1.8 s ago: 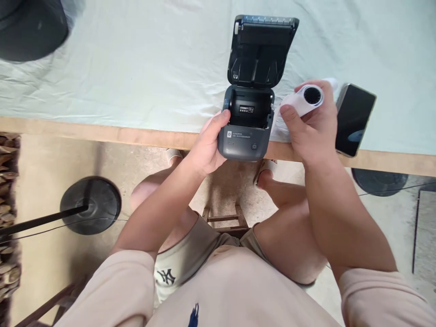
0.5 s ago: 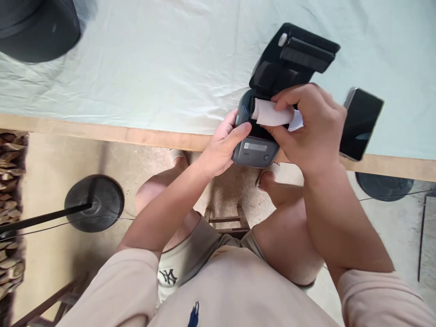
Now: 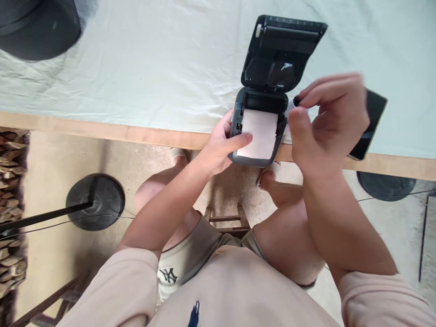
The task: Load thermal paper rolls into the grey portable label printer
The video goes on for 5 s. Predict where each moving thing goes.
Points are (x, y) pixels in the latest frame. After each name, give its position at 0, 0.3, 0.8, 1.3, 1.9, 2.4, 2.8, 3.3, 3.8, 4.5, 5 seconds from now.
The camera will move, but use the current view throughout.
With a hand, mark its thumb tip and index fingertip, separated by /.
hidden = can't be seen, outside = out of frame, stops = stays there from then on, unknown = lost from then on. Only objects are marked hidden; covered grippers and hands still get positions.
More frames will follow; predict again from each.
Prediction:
grey portable label printer: (260, 121) (262, 126) (250, 127) (253, 124) (264, 129) (246, 99) (243, 94) (242, 95) (238, 94) (246, 99) (248, 100)
white paper roll with wide black core: (294, 105) (294, 105) (294, 105) (294, 105) (294, 105) (294, 105) (294, 105) (286, 102) (303, 90) (250, 97) (243, 109)
white paper roll with narrow core: (259, 130) (256, 151) (242, 152) (247, 149) (269, 140) (388, 84) (328, 99) (333, 101) (333, 101) (333, 101) hidden
left hand: (255, 131)/(252, 116) (254, 144)/(251, 113) (231, 107)/(252, 117) (225, 102)/(251, 114) (263, 128)/(265, 118) (217, 85)/(243, 94) (219, 79)/(243, 89) (225, 82)/(245, 87) (221, 81)/(240, 91) (233, 90)/(240, 88) (239, 116)/(242, 85)
right hand: (286, 120)/(294, 109) (331, 100)/(337, 64) (258, 132)/(267, 99) (269, 133)/(287, 98) (268, 136)/(267, 123) (396, 88)/(365, 54) (316, 109)/(338, 79) (279, 112)/(294, 84) (319, 96)/(324, 77) (256, 100)/(253, 96) (291, 80)/(311, 50)

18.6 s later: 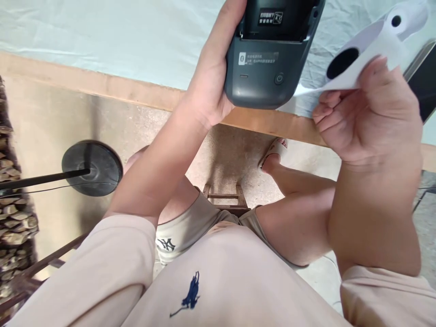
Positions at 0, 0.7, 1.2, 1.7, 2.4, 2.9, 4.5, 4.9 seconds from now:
grey portable label printer: (268, 45) (272, 44) (273, 44) (272, 46) (275, 46) (268, 54) (274, 67) (277, 62)
white paper roll with wide black core: (354, 62) (353, 78) (371, 59) (346, 68) (337, 68) (312, 10) (336, 26) (332, 31)
left hand: (177, 53)/(224, 51) (223, 8)/(244, 64) outside/(268, 37) (228, 3)/(267, 29) outside (262, 5)/(282, 20) (272, 36)/(287, 38) (277, 29)/(288, 28)
right hand: (356, 63)/(341, 47) (314, 97)/(337, 70) (362, 62)/(388, 46) (344, 77)/(360, 43) (358, 71)/(347, 52) (348, 48)/outside (314, 42)/(332, 16) (305, 41)/(310, 13)

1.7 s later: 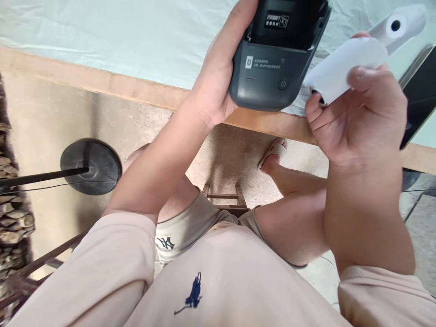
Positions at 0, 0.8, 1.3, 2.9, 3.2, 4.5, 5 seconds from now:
grey portable label printer: (274, 47) (278, 47) (270, 54) (276, 68) (279, 62) (288, 45) (284, 50)
white paper roll with wide black core: (346, 70) (338, 70) (315, 10) (337, 25) (333, 30) (264, 90) (263, 91)
left hand: (232, 5)/(270, 31) outside (266, 7)/(285, 22) (274, 37)/(289, 39) (280, 30)/(290, 30) (274, 23)/(291, 27) (240, 8)/(273, 31)
right hand: (344, 78)/(360, 46) (358, 73)/(347, 55) (349, 50)/outside (316, 44)/(333, 18) (307, 43)/(312, 16) (284, 45)/outside unknown

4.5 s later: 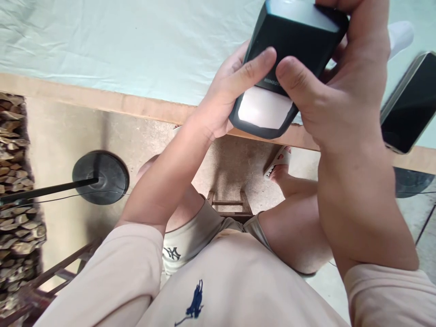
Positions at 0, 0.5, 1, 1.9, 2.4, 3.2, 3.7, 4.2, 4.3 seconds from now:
grey portable label printer: (285, 65) (282, 67) (286, 80) (267, 57) (268, 57) (270, 59) (271, 58) (279, 61) (280, 67)
white paper roll with wide black core: (264, 107) (264, 105) (296, 83) (408, 24) (325, 75) (325, 75) (325, 75) (325, 75) hidden
white paper roll with narrow core: (399, 38) (399, 38) (399, 38) (399, 38) (399, 38) (416, 30) (410, 47) (356, 35) (321, 27)
left hand: (270, 48)/(286, 50) (239, 35)/(270, 53) (277, 48)/(298, 72) (239, 20)/(256, 61) (242, 18)/(263, 49) (243, 20)/(266, 35) (244, 18)/(278, 28) (259, 25)/(279, 35) (265, 27)/(286, 29)

